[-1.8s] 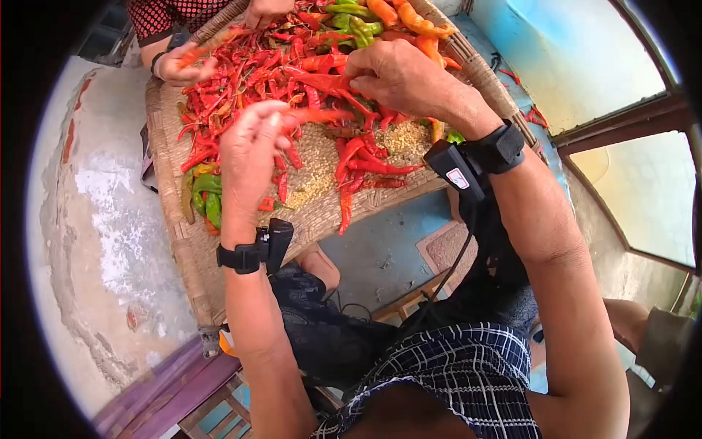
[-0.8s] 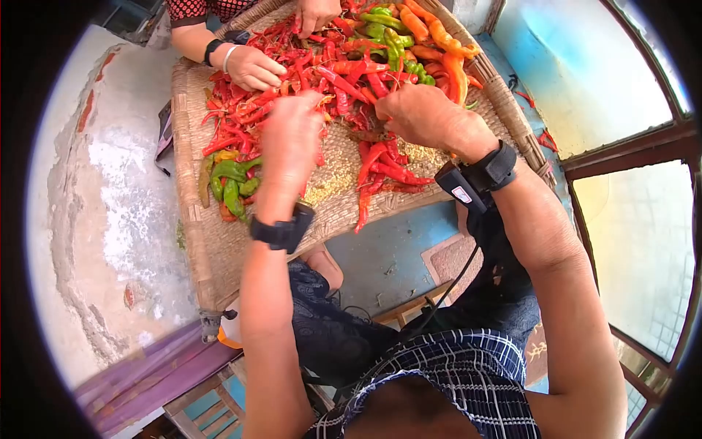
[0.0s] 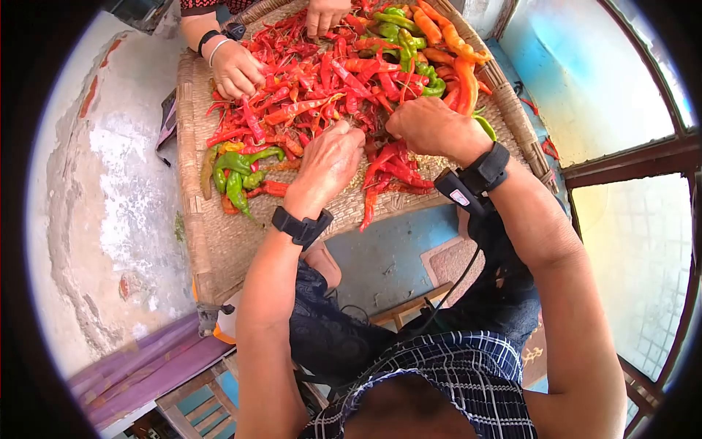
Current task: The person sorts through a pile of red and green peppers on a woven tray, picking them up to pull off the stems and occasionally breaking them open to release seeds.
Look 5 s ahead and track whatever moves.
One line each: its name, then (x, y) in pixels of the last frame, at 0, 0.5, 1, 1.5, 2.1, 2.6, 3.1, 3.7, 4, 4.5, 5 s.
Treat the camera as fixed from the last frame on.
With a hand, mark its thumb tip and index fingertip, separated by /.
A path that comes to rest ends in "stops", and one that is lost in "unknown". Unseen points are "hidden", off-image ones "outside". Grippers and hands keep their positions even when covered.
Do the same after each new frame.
orange-red chili: hidden hidden hidden hidden hidden hidden hidden (360, 101) (343, 109) hidden hidden
left hand: (355, 147)/(354, 143) (294, 107)/(277, 83) (271, 95)/(245, 83) (387, 141)/(382, 140) (258, 114)/(263, 111) (361, 98)/(356, 102) (392, 127)/(386, 124) (362, 122)/(358, 86) (334, 101)/(333, 89) (355, 119)/(352, 106) (333, 116)/(334, 113)
right hand: (413, 135)/(408, 131) (387, 121)/(389, 112) (398, 142)/(381, 132) (387, 126)/(378, 113) (364, 130)/(364, 116) (352, 143)/(347, 129) (377, 135)/(368, 124) (384, 140)/(368, 134) (373, 135)/(368, 128) (368, 115)/(367, 111) (398, 56)/(407, 81)

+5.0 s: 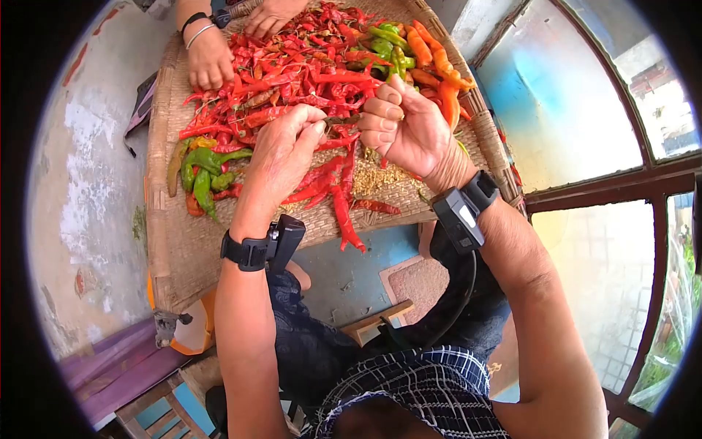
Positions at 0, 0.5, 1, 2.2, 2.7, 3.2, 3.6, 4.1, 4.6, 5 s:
long yellow-green pepper: hidden (370, 140) (370, 140) (327, 121) (311, 101) (331, 40) (404, 15) (501, 70) (502, 155) (502, 155)
left hand: (320, 123)/(320, 120) (326, 129)/(325, 115) (329, 154)/(326, 144) (353, 134)/(334, 96) (331, 101)/(322, 80) (342, 139)/(336, 116) (358, 164)/(354, 148) (356, 169)/(356, 152) stops
right hand: (396, 72)/(403, 98) (374, 115)/(371, 112) (374, 125)/(363, 122) (344, 97)/(340, 91) (342, 106)/(331, 76) (339, 69)/(375, 52) (394, 12)/(414, 22) (534, 59)/(518, 71) (546, 142)/(526, 138) (592, 139)/(588, 159)

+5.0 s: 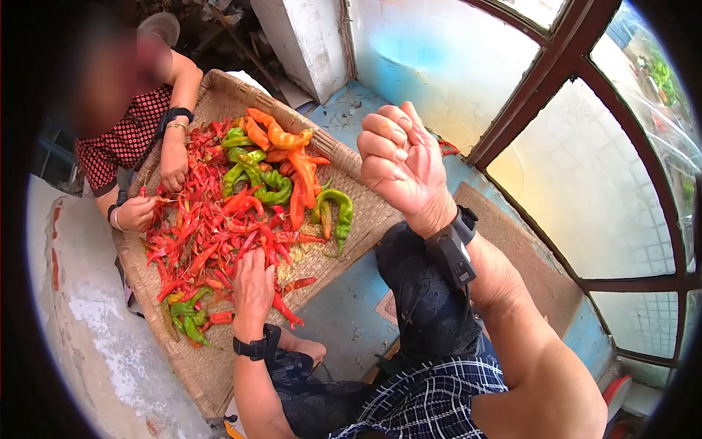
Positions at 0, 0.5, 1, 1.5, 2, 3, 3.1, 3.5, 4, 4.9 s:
twisted orange pepper: (286, 138) (286, 138) (286, 138) (286, 138) (286, 138) (286, 138) (286, 138) (260, 145) (227, 241) (232, 198)
left hand: (269, 270)/(261, 252) (271, 269)/(263, 252) (270, 270)/(262, 250) (261, 269)/(255, 249) (274, 273)/(269, 242) (200, 265)/(197, 247) (186, 260)/(184, 246) (196, 257)/(195, 246) (218, 246)/(234, 240) (193, 256)/(206, 242)
right hand: (412, 100)/(413, 130) (372, 173)/(372, 181) outside (369, 167)/(374, 164) (373, 177)/(377, 177) (293, 192)/(289, 181) (290, 189)/(288, 178) (268, 201)/(250, 185) (245, 291)/(231, 283) (233, 178)/(231, 181)

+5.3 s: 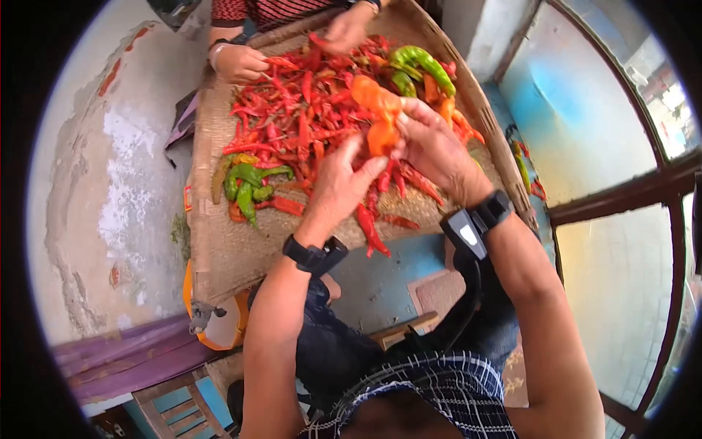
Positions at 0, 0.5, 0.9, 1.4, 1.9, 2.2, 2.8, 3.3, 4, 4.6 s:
twisted orange pepper: (380, 112) (261, 120) (218, 161) (222, 166) stops
red chili: hidden hidden hidden hidden (357, 95) (283, 97) hidden hidden hidden hidden
left hand: (379, 153)/(370, 134) (265, 122)/(270, 115) (210, 160)/(194, 157) (362, 152)/(364, 139) (356, 117)/(352, 117) (275, 105)/(260, 93) (323, 121)/(315, 115) (359, 173)/(358, 165) (362, 154)/(355, 143) (343, 126)/(338, 123)
right hand: (400, 114)/(390, 105) (398, 120)/(386, 123) (434, 97)/(431, 96) (407, 134)/(406, 122) (389, 165)/(396, 156) (389, 142)/(394, 138) (387, 133)/(392, 130) (388, 175)/(390, 169) (398, 155)/(399, 148) (418, 149)/(420, 141)

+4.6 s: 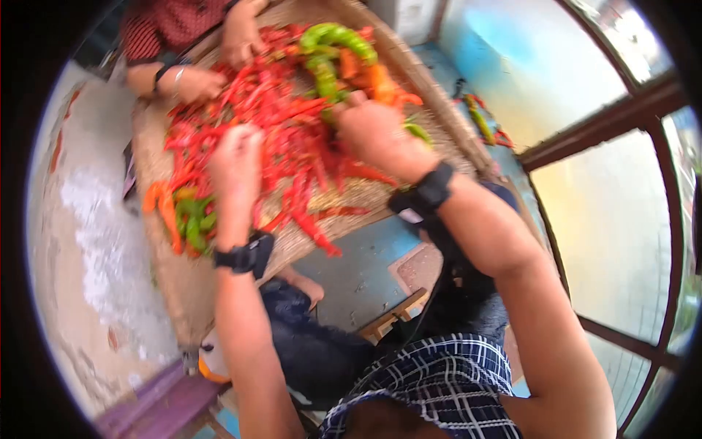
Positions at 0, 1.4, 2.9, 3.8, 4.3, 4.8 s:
long curved green pepper: (332, 116) (297, 118) (171, 178) (155, 230) stops
orange-red chili: hidden hidden hidden hidden (224, 163) (206, 143)
left hand: (257, 133)/(253, 130) (287, 204)/(297, 187) (153, 183)/(166, 179) (298, 132)/(310, 107) (209, 174)/(215, 152) (209, 142)/(213, 139)
right hand: (348, 131)/(348, 122) (312, 133)/(313, 123) (314, 121)/(316, 120) (330, 115)/(330, 108) (337, 121)/(337, 114) (331, 127)/(333, 119)

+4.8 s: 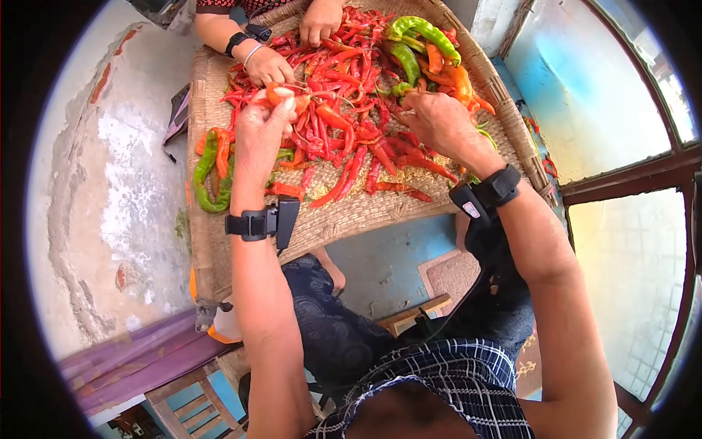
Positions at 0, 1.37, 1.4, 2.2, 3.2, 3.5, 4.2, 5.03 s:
curved red chili: hidden (309, 107) (311, 107) (352, 136) hidden hidden hidden hidden
small orange chili: hidden hidden hidden hidden (314, 105) (368, 72) hidden hidden
small red chili: hidden hidden hidden hidden hidden hidden (355, 118) (380, 128)
left hand: (290, 99)/(292, 98) (301, 108)/(296, 96) (302, 108)/(297, 95) (337, 129)/(346, 125) (328, 112)/(327, 107) (284, 103)/(266, 86) (351, 129)/(348, 132) (374, 139)/(365, 145)
right hand: (410, 117)/(412, 109) (382, 161)/(379, 155) (379, 161)/(376, 155) (364, 139)/(361, 128) (391, 177)/(382, 165) (407, 156)/(398, 155) (395, 119)/(399, 116) (389, 102)/(389, 105)

